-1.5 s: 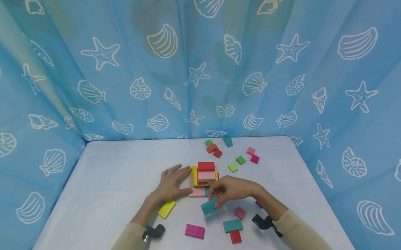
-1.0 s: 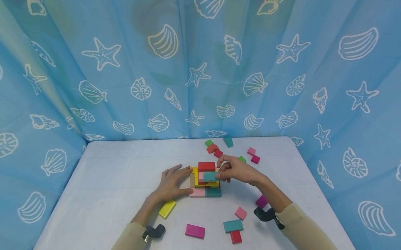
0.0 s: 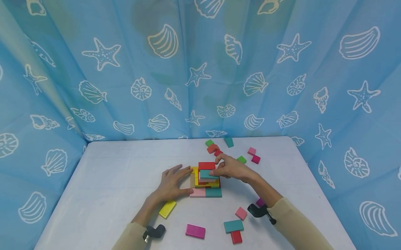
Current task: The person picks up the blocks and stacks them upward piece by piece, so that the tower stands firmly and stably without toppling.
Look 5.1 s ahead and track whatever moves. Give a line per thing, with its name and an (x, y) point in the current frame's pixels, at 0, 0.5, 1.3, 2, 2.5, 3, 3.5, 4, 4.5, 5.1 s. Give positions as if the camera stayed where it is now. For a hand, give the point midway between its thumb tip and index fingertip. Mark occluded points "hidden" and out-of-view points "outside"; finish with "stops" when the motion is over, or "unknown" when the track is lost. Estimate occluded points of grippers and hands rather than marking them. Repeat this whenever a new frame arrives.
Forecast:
teal rectangular block: (234, 226) (234, 226) (234, 226) (234, 226) (233, 227) (229, 212) (230, 206) (220, 171) (208, 164) (207, 165)
right hand: (216, 167) (215, 167) (237, 170) (235, 183) (232, 215) (230, 209) (229, 201) (221, 167) (208, 160) (207, 160)

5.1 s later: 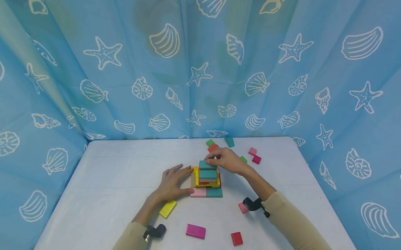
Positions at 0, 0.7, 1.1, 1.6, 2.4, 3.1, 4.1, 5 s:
magenta rectangular block: (196, 231) (196, 231) (196, 231) (196, 231) (194, 227) (195, 198) (209, 175) (208, 172)
right hand: (208, 160) (206, 163) (199, 202) (200, 224) (198, 223) (200, 197) (214, 176) (214, 174)

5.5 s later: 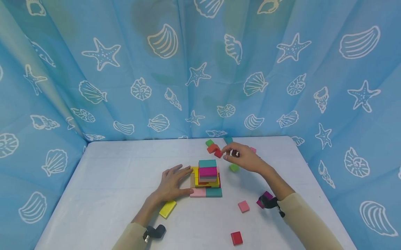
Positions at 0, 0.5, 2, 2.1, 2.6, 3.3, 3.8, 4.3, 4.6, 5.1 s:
green square block: (242, 160) (242, 160) (212, 160) stops
lime square block: (234, 167) (234, 167) hidden hidden hidden (234, 168) (232, 164) (214, 152) (206, 159) (205, 161)
right hand: (225, 156) (244, 158) (215, 161) (215, 161) (215, 161) (235, 165) (234, 162) (217, 153) (209, 159) (208, 161)

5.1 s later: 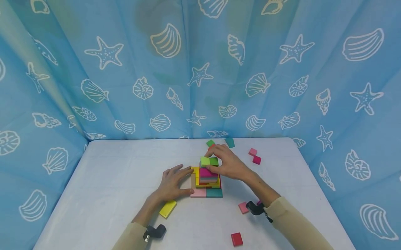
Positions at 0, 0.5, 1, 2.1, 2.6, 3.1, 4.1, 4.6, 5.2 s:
red square block: (219, 154) (219, 154) (219, 154) (220, 154) (221, 154) (218, 170) stops
right hand: (209, 162) (210, 159) (225, 149) (223, 154) (224, 155) (221, 169) stops

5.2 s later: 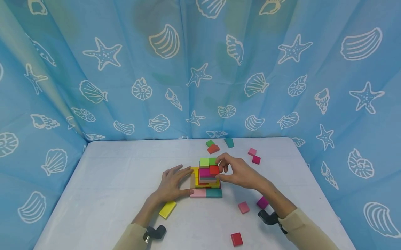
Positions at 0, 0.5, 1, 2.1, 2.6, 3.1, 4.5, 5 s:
crimson square block: (256, 160) (256, 160) (256, 160) (218, 157) (205, 170) stops
pink square block: (252, 151) (252, 151) (252, 151) (252, 151) (252, 151) (252, 151) (252, 152) (241, 147)
right hand: (219, 169) (242, 155) (258, 158) (221, 158) (210, 172) (209, 173) (252, 150) (242, 148)

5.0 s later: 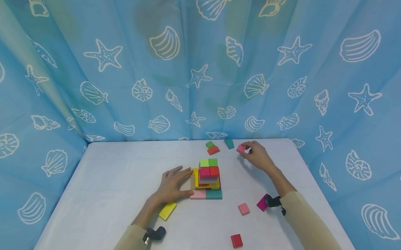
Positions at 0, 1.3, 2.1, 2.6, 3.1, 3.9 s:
pink square block: (241, 149) (213, 160) stops
right hand: (242, 149) (214, 160) (216, 155) (217, 144) (213, 143) (214, 145)

